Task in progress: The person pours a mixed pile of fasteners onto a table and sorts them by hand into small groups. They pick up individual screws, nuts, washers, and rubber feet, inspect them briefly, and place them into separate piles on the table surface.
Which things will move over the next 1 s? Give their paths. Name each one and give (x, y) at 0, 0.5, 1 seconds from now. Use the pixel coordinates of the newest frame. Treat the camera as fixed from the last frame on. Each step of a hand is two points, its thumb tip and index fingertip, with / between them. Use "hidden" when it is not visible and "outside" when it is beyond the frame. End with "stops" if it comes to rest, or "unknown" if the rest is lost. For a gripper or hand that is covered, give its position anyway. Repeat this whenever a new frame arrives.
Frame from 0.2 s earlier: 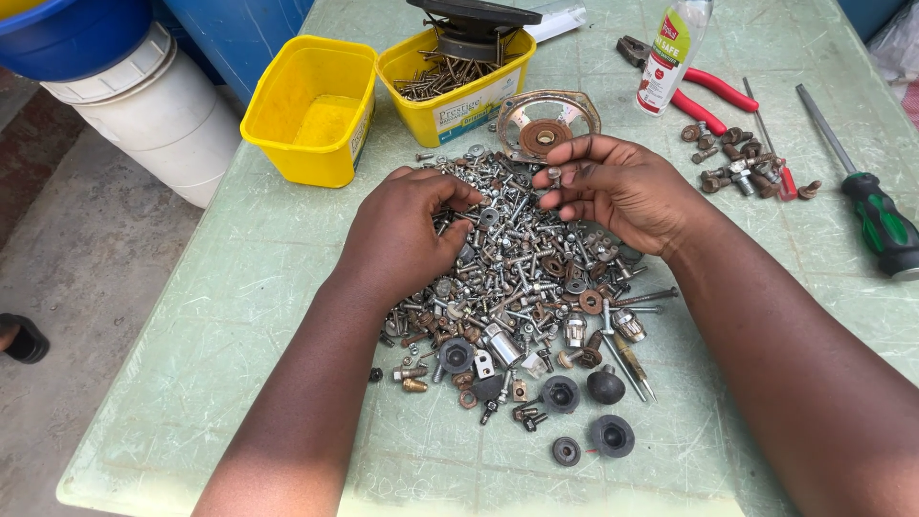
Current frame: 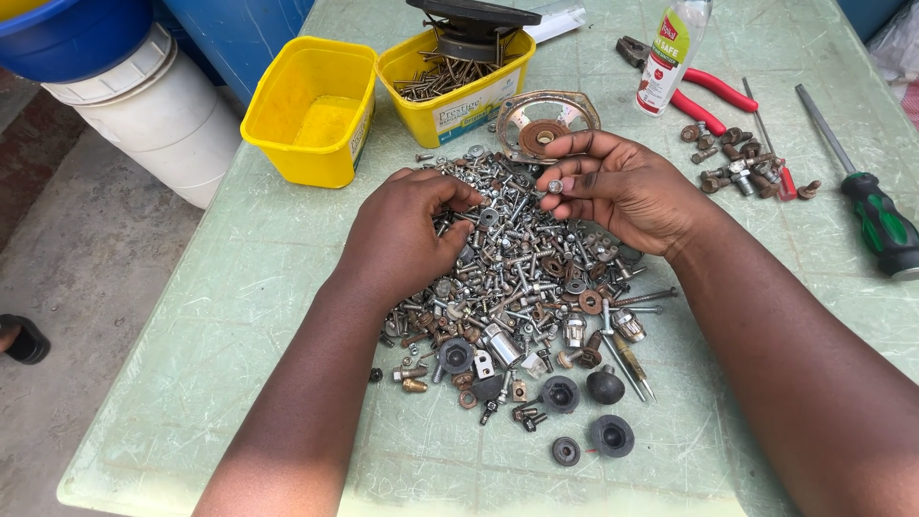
left hand: (466, 223)/(473, 202) (466, 240)/(466, 229) (463, 253)/(468, 242)

